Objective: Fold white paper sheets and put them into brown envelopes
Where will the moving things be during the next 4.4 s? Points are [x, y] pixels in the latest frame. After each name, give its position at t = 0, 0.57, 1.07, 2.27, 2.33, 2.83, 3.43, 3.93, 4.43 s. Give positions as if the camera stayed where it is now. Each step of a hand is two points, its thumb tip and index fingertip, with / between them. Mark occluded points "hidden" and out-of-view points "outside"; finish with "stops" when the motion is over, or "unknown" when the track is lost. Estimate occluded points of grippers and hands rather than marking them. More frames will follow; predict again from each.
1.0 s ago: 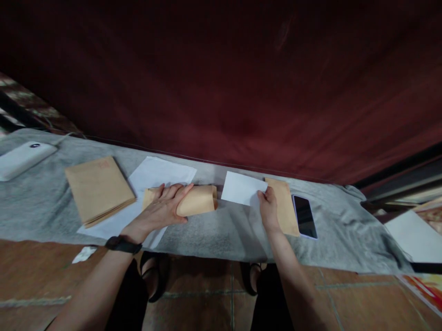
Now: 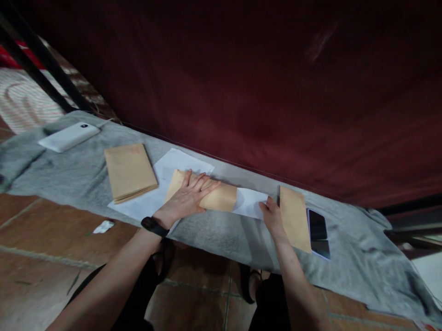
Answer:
brown envelope: [207, 194] [215, 196] [220, 199] [221, 199] [221, 199] [222, 198] [223, 196] [240, 185] [234, 185]
left hand: [205, 206]/[219, 183] [215, 210]/[229, 187] [219, 212]/[233, 190] [217, 215]/[230, 188] [217, 215]/[229, 188] [217, 214]/[230, 188] [218, 212]/[230, 188] [231, 198]/[227, 194] [233, 211]/[230, 204]
right hand: [260, 204]/[261, 204] [252, 204]/[250, 203] unknown

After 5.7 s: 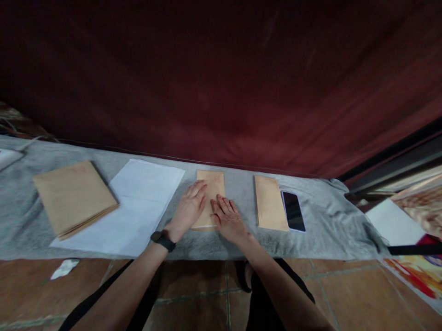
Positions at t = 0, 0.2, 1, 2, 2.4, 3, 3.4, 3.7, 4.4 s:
left hand: [206, 198]/[209, 187] [212, 193]/[214, 181] [216, 194]/[220, 183] [213, 217]/[220, 203] [214, 233]/[218, 210] [211, 235]/[217, 220] [213, 238]/[221, 220] [216, 243]/[222, 222] [218, 244]/[223, 223]
right hand: [213, 217]/[211, 202] [214, 217]/[212, 202] [214, 222]/[212, 207] [224, 230]/[215, 216] [225, 233]/[216, 216] [212, 219]/[206, 208] [212, 199]/[209, 189] [213, 185]/[215, 175] [198, 193]/[196, 182]

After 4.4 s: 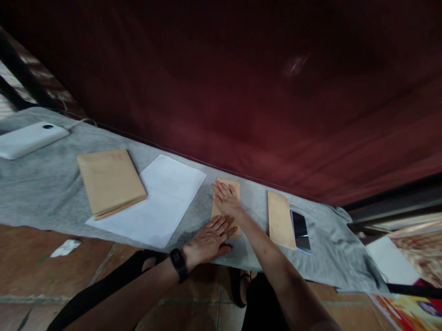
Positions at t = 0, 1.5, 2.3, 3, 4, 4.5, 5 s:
right hand: [215, 197]/[214, 186] [226, 229]/[219, 218] [222, 243]/[218, 226] [229, 234]/[221, 231] [228, 235]/[221, 232] [239, 205]/[234, 201] [235, 202]/[229, 195]

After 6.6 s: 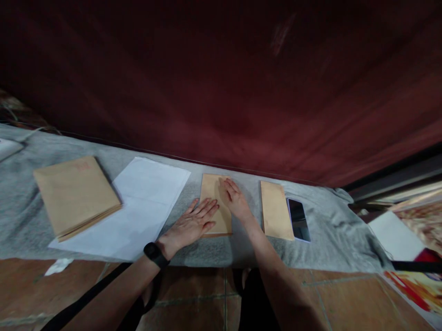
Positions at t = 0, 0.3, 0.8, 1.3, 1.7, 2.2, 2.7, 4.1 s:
left hand: [213, 223]/[219, 207] [214, 224]/[218, 208] [212, 202]/[216, 189] [215, 193]/[219, 183] [217, 193]/[220, 184] [217, 200]/[222, 189] [216, 212]/[223, 199] [214, 233]/[220, 222]
right hand: [225, 193]/[221, 181] [221, 194]/[221, 182] [217, 206]/[218, 191] [215, 217]/[214, 202] [214, 225]/[213, 207] [216, 238]/[213, 216] [225, 228]/[217, 221] [225, 232]/[224, 233]

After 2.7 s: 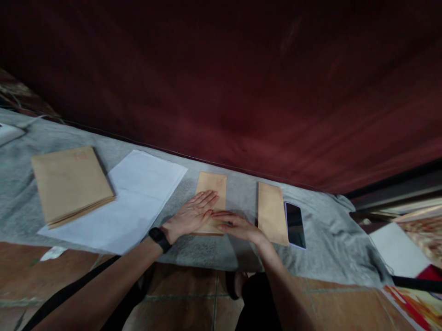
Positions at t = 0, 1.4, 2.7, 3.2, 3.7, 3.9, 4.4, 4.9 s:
left hand: [210, 211]/[218, 198] [205, 233]/[213, 221] [198, 224]/[203, 207] [191, 223]/[196, 205] [212, 250]/[220, 226] [210, 252]/[215, 225] [200, 246]/[208, 224] [196, 242]/[203, 220]
right hand: [217, 228]/[210, 220] [217, 232]/[216, 233] [191, 261]/[206, 230] [197, 258]/[218, 230] [211, 250]/[217, 229] [211, 249]/[219, 229] [200, 251]/[206, 226] [200, 254]/[213, 225]

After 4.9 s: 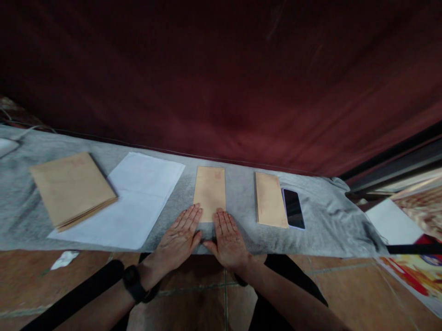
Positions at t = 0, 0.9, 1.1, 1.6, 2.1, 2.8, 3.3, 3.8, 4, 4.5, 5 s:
brown envelope: [210, 193] [210, 192] [210, 191] [227, 169] [212, 184] [208, 184] [205, 182] [207, 195] [207, 197] stops
left hand: [200, 233]/[204, 211] [191, 226]/[206, 215] [191, 223]/[207, 215] [192, 195]/[182, 178] [175, 188]/[177, 186] [206, 203]/[205, 197] [198, 200]/[201, 191] [196, 206]/[198, 194] [195, 203]/[196, 194] [217, 183]/[219, 173] [220, 192]/[226, 182]
right hand: [205, 243]/[215, 216] [211, 225]/[218, 213] [213, 222]/[218, 210] [250, 189]/[241, 194] [238, 195]/[236, 200] [218, 209]/[213, 207] [220, 210]/[223, 212] [219, 221]/[224, 204] [218, 222]/[220, 204] [220, 216]/[218, 203] [223, 211]/[216, 204]

